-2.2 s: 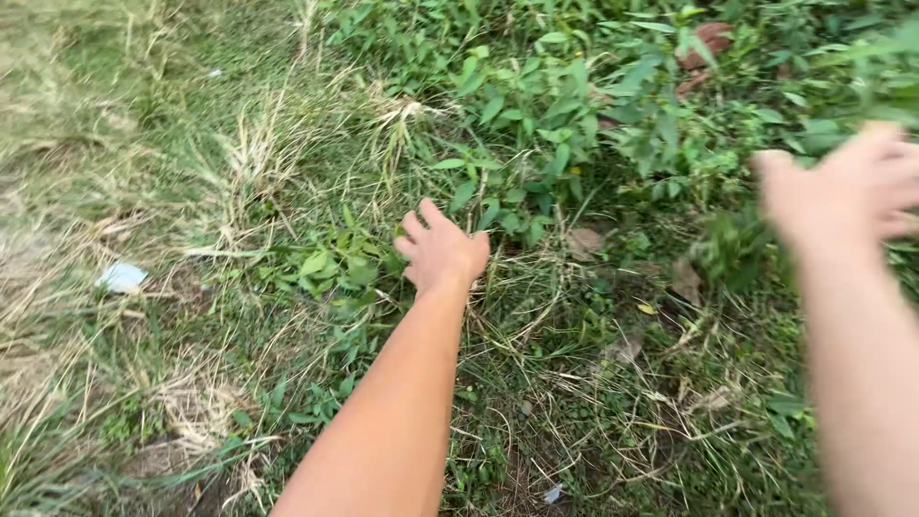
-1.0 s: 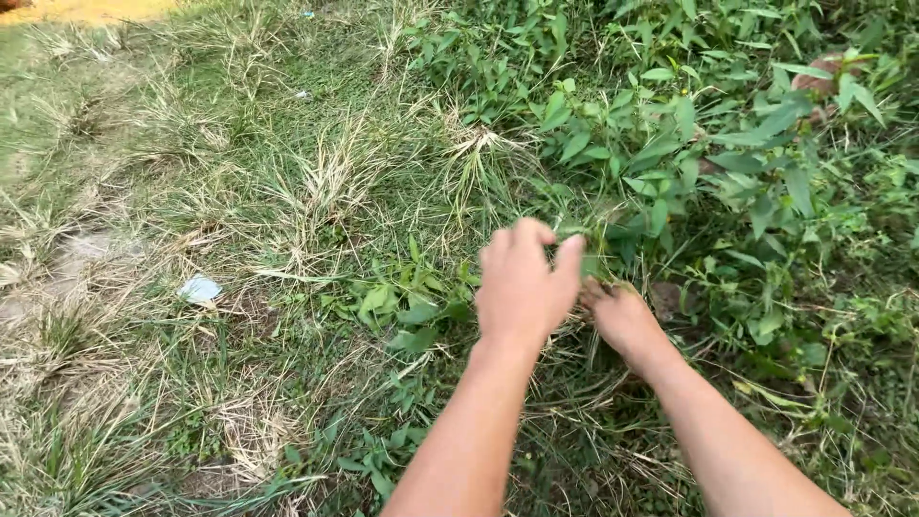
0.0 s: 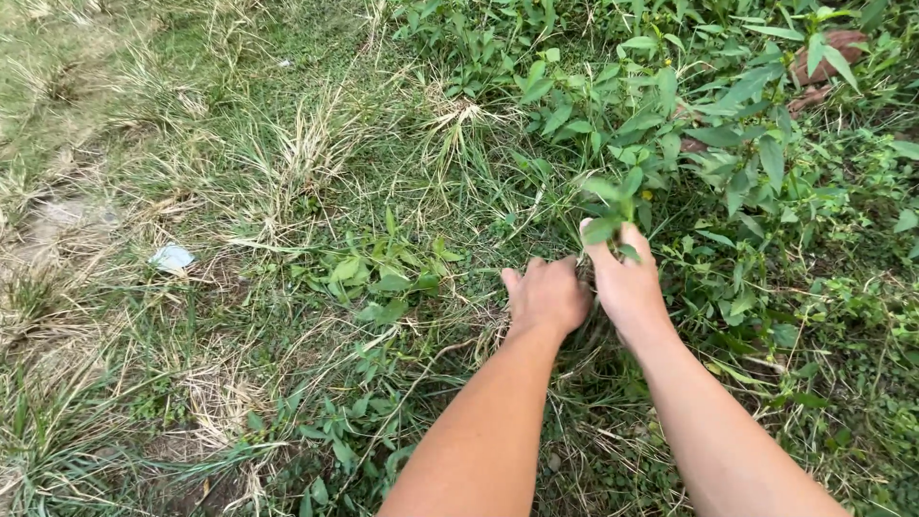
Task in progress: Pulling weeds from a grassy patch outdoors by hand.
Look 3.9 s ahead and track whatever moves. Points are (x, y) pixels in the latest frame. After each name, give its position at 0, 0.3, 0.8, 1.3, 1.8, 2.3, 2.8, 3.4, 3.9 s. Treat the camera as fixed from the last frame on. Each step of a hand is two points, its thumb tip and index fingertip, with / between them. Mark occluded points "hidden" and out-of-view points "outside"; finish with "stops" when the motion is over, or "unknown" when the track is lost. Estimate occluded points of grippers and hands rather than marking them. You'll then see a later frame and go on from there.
leafy green weed with grass stems: (609, 213) (624, 246) (549, 220) (537, 219) (551, 220) (555, 219) (560, 271) (603, 220) (598, 225)
left hand: (575, 291)/(580, 279) (587, 287)/(587, 283) (564, 236)/(573, 272) (550, 237)/(560, 261) (562, 228)/(574, 255) (569, 239)/(574, 265) (581, 285)/(572, 275) (567, 294)/(557, 297) (562, 286)/(557, 299)
right hand: (587, 226)/(591, 236) (609, 239)/(609, 234) (608, 231)/(609, 243) (607, 237)/(594, 251) (588, 245)/(582, 256) (584, 277)/(589, 273) (592, 274)/(579, 275) (592, 254)/(581, 268) (590, 245)/(583, 259)

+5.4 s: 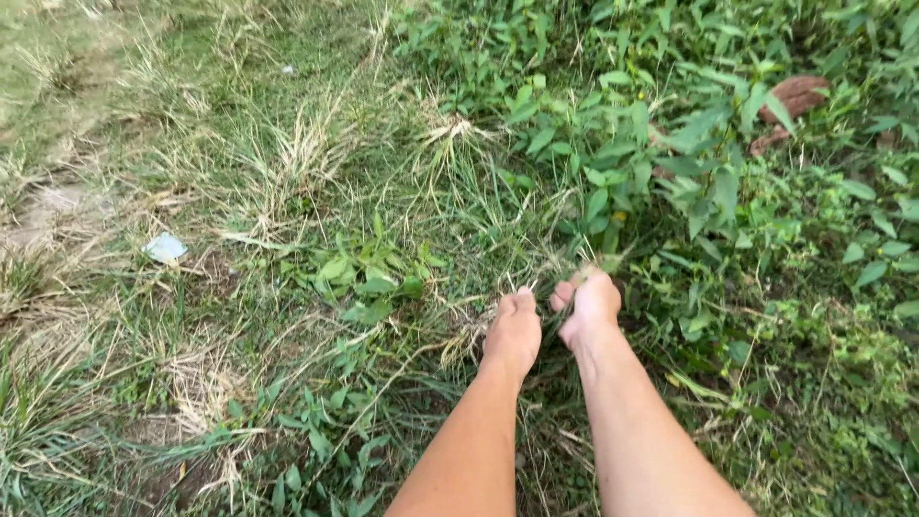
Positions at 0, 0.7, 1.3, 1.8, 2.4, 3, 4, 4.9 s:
leafy green weed with grass stems: (586, 261) (554, 217) (513, 224) hidden hidden hidden hidden hidden
left hand: (522, 289)/(520, 301) (488, 198)/(481, 222) (454, 253)/(442, 256) (476, 276)/(447, 260) (454, 194)/(438, 188) (458, 238)/(435, 234) (434, 168)/(403, 140) (360, 91)/(368, 121)
right hand: (581, 268)/(583, 274) (515, 241)/(512, 249) (482, 250)/(508, 229) (458, 229)/(491, 199) (448, 133)/(458, 94) (457, 169)/(451, 136) (447, 151)/(453, 160) (388, 134)/(381, 100)

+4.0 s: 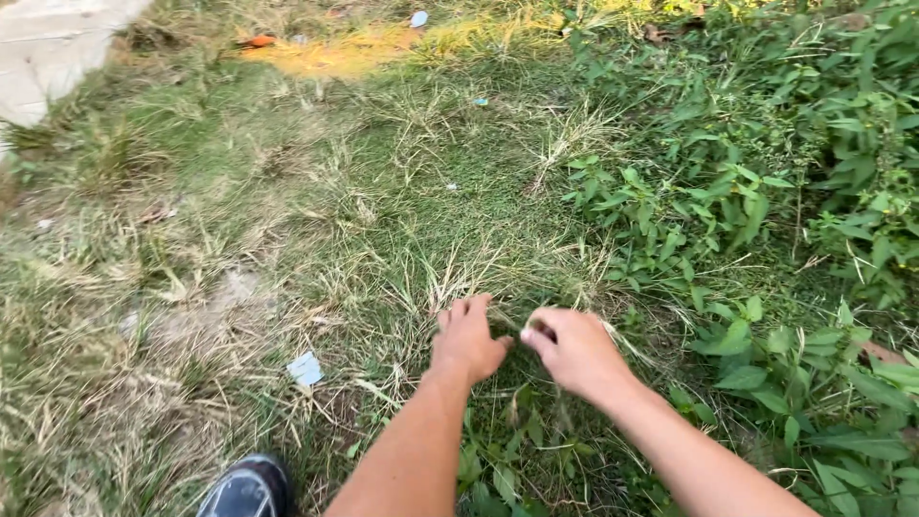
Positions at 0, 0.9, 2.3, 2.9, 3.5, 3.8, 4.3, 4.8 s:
small dry grass tuft: (452, 284) (452, 284) (515, 254) (499, 213) stops
left hand: (510, 345)/(485, 298) (455, 227)/(458, 253) (468, 299)/(479, 300) (465, 269)/(469, 287) (457, 257)/(455, 242) (444, 291)/(441, 263) (459, 257)/(459, 258) (472, 242)/(477, 232)
right hand: (528, 337)/(534, 344) (469, 291)/(474, 243) (555, 195)/(533, 227) (477, 289)/(501, 270) (471, 275)/(481, 299) (441, 252)/(453, 261) (459, 264)/(476, 244) (473, 254)/(479, 255)

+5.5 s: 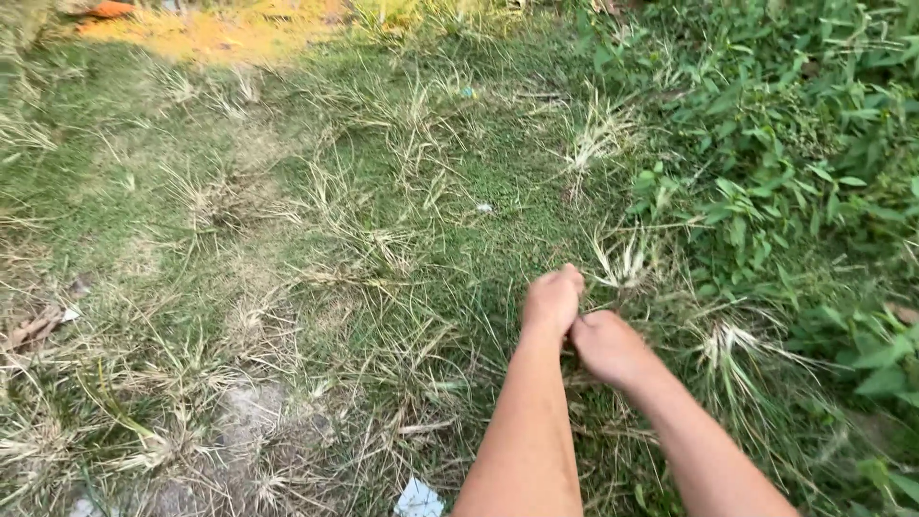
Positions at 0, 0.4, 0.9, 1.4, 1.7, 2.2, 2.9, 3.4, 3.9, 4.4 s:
green and straw grass tuft: hidden hidden hidden (514, 348) (524, 348) (512, 346) (534, 325) (630, 314) hidden hidden
left hand: (570, 270)/(581, 284) (552, 276)/(564, 307) (532, 287)/(552, 306) (491, 288)/(510, 318) (504, 326)/(508, 337) (499, 349)/(521, 355) (497, 290)/(531, 296) (532, 382)/(500, 379) (542, 330)/(541, 326) (534, 235)/(511, 259)
right hand: (569, 318)/(567, 351) (581, 279)/(570, 307) (547, 272)/(552, 289) (502, 387)/(494, 386) (520, 339)/(499, 347) (511, 348)/(501, 346) (537, 275)/(529, 288) (548, 354)/(592, 300) (548, 361)/(538, 359) (607, 264)/(627, 252)

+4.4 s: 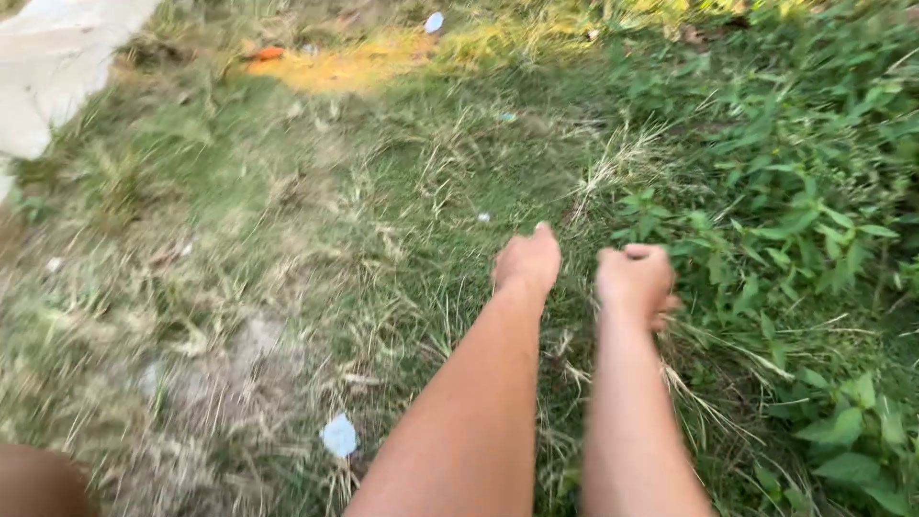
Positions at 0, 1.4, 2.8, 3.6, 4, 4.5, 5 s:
long grass clump with pale base: (669, 363) (669, 363) (669, 363) (669, 363) (658, 321) (756, 256) (751, 263)
green and straw grass tuft: hidden hidden hidden (696, 391) (876, 409) (800, 263) (800, 263)
left hand: (540, 224)/(524, 246) (516, 238)/(516, 241) (681, 363)/(687, 350) (718, 442)/(776, 438) (869, 329)/(857, 386) (739, 335)/(743, 288) (655, 373)/(664, 331)
right hand: (603, 259)/(627, 251) (505, 279)/(500, 283) (714, 407)/(746, 425) (806, 385)/(758, 402) outside (688, 372)/(788, 382) (897, 484)/(881, 456)

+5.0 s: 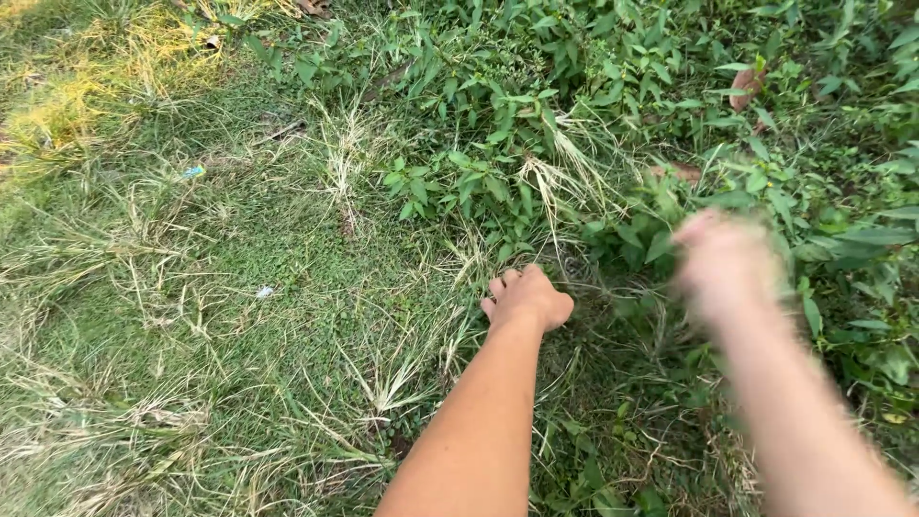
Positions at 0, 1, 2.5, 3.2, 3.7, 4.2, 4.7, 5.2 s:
long grass clump with pale base: (546, 177) (613, 239) (582, 254) stops
small green weed sprig: hidden hidden (659, 348) (656, 237) hidden hidden hidden hidden
handful of green grass blades: hidden hidden hidden hidden (470, 301) (570, 162) hidden hidden
left hand: (554, 309)/(527, 270) (561, 341)/(515, 299) (653, 293)/(670, 330) (573, 304)/(563, 295) (484, 306)/(482, 327) (602, 180)/(561, 185) (453, 343)/(452, 346) (419, 339)/(433, 359)
right hand: (712, 255)/(689, 245) (754, 273)/(769, 308) (655, 358)/(634, 363) (627, 271)/(615, 290) (527, 345)/(539, 306) (466, 306)/(463, 301) (448, 367)/(464, 384) (433, 335)/(438, 355)

